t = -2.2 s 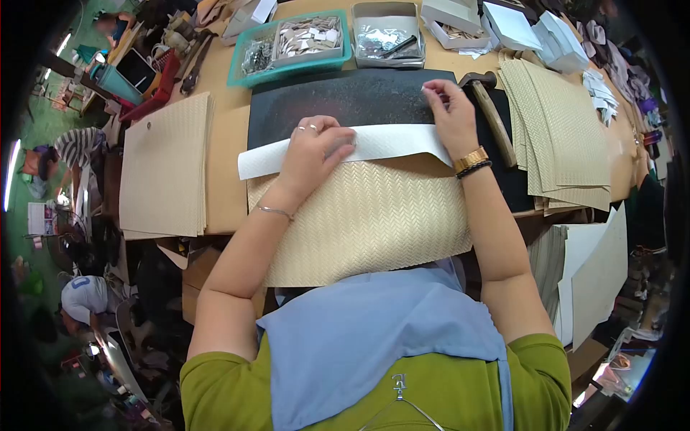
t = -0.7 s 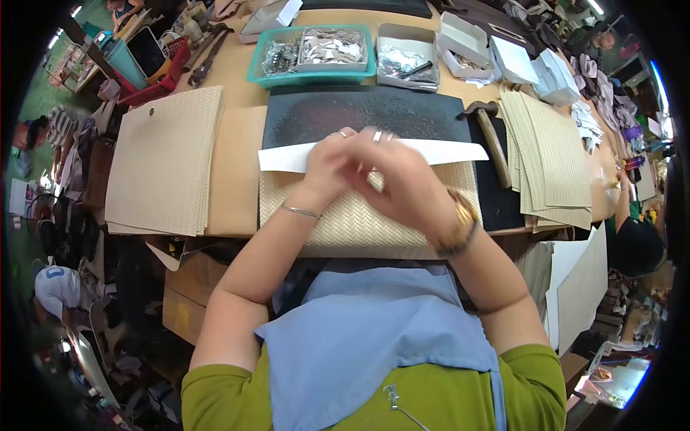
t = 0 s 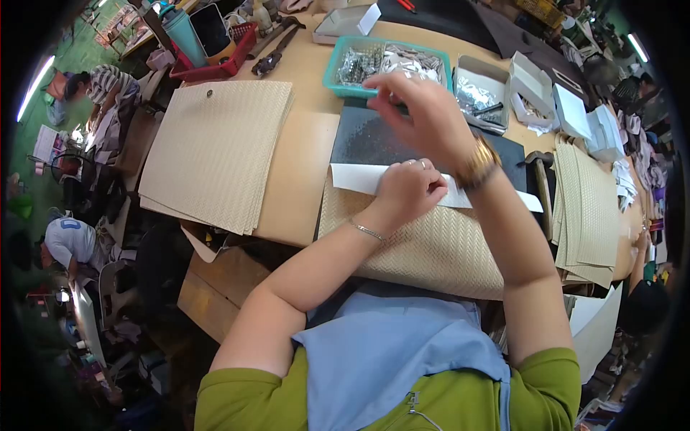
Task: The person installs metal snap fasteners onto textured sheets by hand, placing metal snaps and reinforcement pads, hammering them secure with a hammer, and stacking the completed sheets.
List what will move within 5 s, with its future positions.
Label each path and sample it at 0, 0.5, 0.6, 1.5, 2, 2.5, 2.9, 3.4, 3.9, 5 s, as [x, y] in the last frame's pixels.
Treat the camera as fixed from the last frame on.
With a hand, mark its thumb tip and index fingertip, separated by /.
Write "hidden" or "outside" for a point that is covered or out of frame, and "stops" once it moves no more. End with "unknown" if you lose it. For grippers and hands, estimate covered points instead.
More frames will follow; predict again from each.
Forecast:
wooden-handled hammer: [544, 192] [544, 192] [544, 192] [544, 192] [544, 192] [544, 192] [544, 192] [544, 192] [542, 184] [482, 215]
small metal washer: hidden hidden hidden hidden hidden [472, 92] [472, 112] [438, 182] [444, 190] [440, 189]
right hand: [377, 105]/[372, 92] [377, 43]/[373, 40] [412, 41]/[409, 38] [418, 77]/[413, 70] [467, 109]/[467, 104] [471, 93]/[469, 91] [474, 116]/[471, 112] [445, 187]/[442, 182] [536, 195]/[550, 183] [484, 246]/[499, 209]

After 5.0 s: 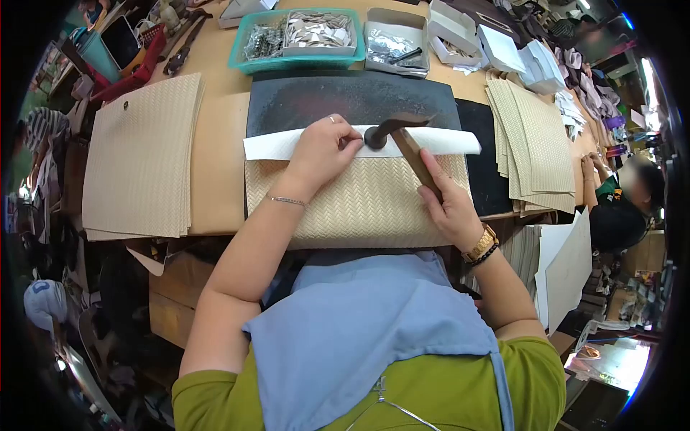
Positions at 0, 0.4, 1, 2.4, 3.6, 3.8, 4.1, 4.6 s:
cream woven sheet with white backing: [359, 189] [359, 188] [358, 188] [159, 150] [155, 163] [156, 164] [154, 165] [162, 165]
stack of cream woven sheets with snaps: [142, 159] [142, 159] [142, 159] hidden hidden hidden [143, 177] [153, 173]
wooden-handled hammer: [413, 156] [414, 147] [412, 154] [487, 136] stops
left hand: [357, 144]/[356, 140] [365, 151]/[357, 117] [366, 155]/[353, 104] [67, 157]/[64, 141] [98, 171]/[91, 187] [95, 172]/[94, 184] [90, 167]/[95, 171] [101, 169]/[97, 170]
right hand: [424, 189]/[430, 146] [429, 181]/[418, 140] [426, 188]/[418, 147] [217, 131]/[213, 92] [176, 124]/[183, 124] [178, 124]/[185, 126] stops

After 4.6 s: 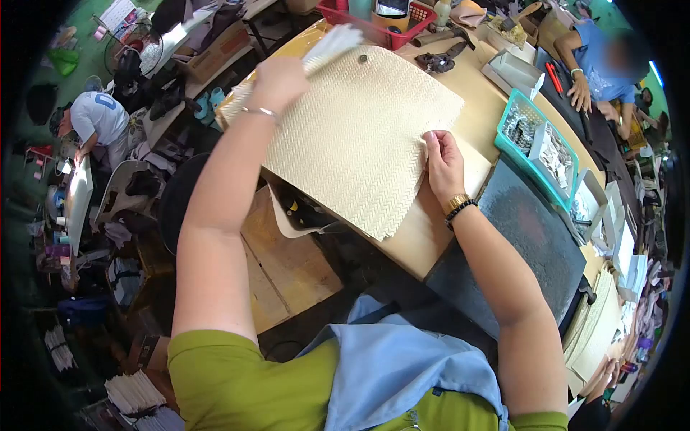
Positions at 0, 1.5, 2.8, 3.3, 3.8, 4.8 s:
cream woven sheet with white backing: [356, 135] [164, 315] [242, 341] [254, 328] [335, 346] [335, 346]
stack of cream woven sheets with snaps: [350, 138] [185, 346] [242, 315] [257, 321] [335, 346] [335, 346]
cream woven sheet with white backing: [596, 333] [596, 333] [596, 333] [596, 333] [596, 333] [534, 325]
left hand: [302, 83]/[292, 78] [107, 215]/[100, 198] [198, 268]/[193, 257] [226, 302]/[219, 293] [236, 280]/[208, 268] [509, 280]/[502, 273]
right hand: [427, 135]/[424, 139] [544, 259]/[532, 247] [541, 257]/[531, 248] [542, 258]/[531, 249] [545, 277]/[537, 268] [544, 336]/[555, 316]

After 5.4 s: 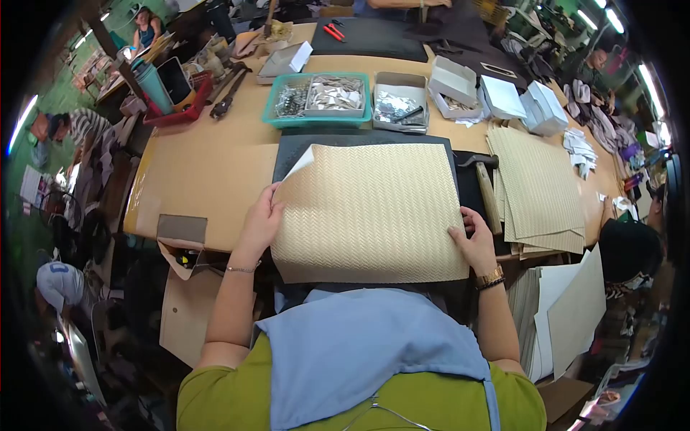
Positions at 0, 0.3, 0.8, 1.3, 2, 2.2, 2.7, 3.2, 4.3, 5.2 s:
metal snap fastener: hidden hidden hidden hidden [385, 222] [386, 220] [387, 219] [388, 217] [380, 155] [380, 155]
left hand: [282, 202]/[280, 186] [277, 170]/[270, 153] [282, 108]/[278, 107] [283, 90]/[280, 92] [378, 217]/[384, 211] [379, 219]/[385, 209] [383, 219]/[388, 211] [381, 220]/[384, 216] [363, 153]/[358, 151] [365, 147]/[364, 149]
right hand: [451, 229]/[460, 208] [450, 224]/[460, 203] [423, 233]/[428, 217] [438, 223]/[451, 205] [388, 231]/[387, 216] [388, 228]/[389, 214] [391, 226]/[398, 206] [392, 226]/[392, 212] [380, 160]/[382, 154] [382, 159]/[384, 154]

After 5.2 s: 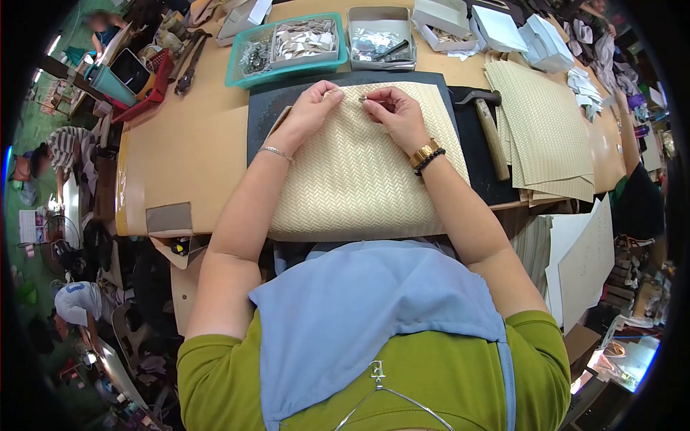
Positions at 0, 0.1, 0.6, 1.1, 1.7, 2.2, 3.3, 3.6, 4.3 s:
cream woven sheet with white backing: [361, 162] [361, 162] [361, 163] [362, 162] [362, 163] [362, 163] [358, 190] stops
metal snap fastener: [362, 99] [362, 99] [362, 99] [361, 98] [357, 102] [350, 106] hidden hidden hidden
left hand: [343, 93]/[343, 95] [343, 93]/[343, 95] [342, 93]/[342, 95] [342, 92]/[342, 93] [343, 91]/[343, 95] [344, 98]/[342, 99] [357, 159]/[352, 157] [356, 156]/[353, 156] [358, 161]/[351, 140]
right hand: [365, 104]/[367, 97] [366, 105]/[367, 97] [365, 105]/[366, 98] [363, 106]/[365, 99] [360, 108]/[362, 102] [354, 114]/[356, 106] [361, 78]/[358, 74] [316, 36]/[311, 36] [353, 120]/[352, 116]

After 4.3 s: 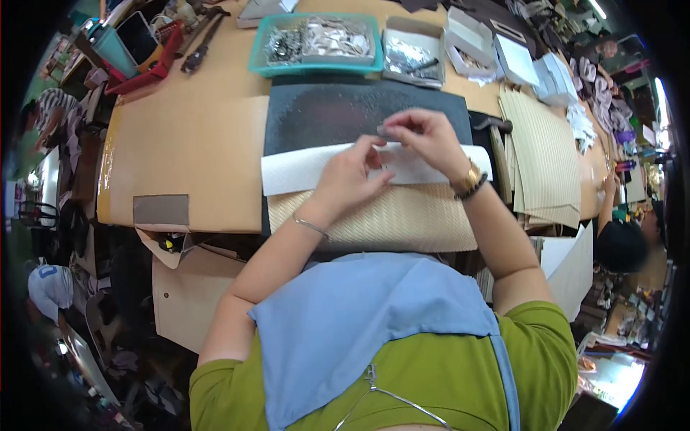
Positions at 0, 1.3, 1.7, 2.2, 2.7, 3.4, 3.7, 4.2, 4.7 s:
small reinforcement pad: [384, 131] [385, 166] stops
left hand: [387, 174]/[382, 151] [379, 165]/[376, 152] [379, 164]/[373, 150] [378, 164]/[374, 152] [378, 169]/[379, 165] stops
right hand: [390, 133]/[387, 128] [390, 163]/[398, 156] [391, 164]/[398, 161] [391, 169]/[394, 164] [577, 416]/outside unknown

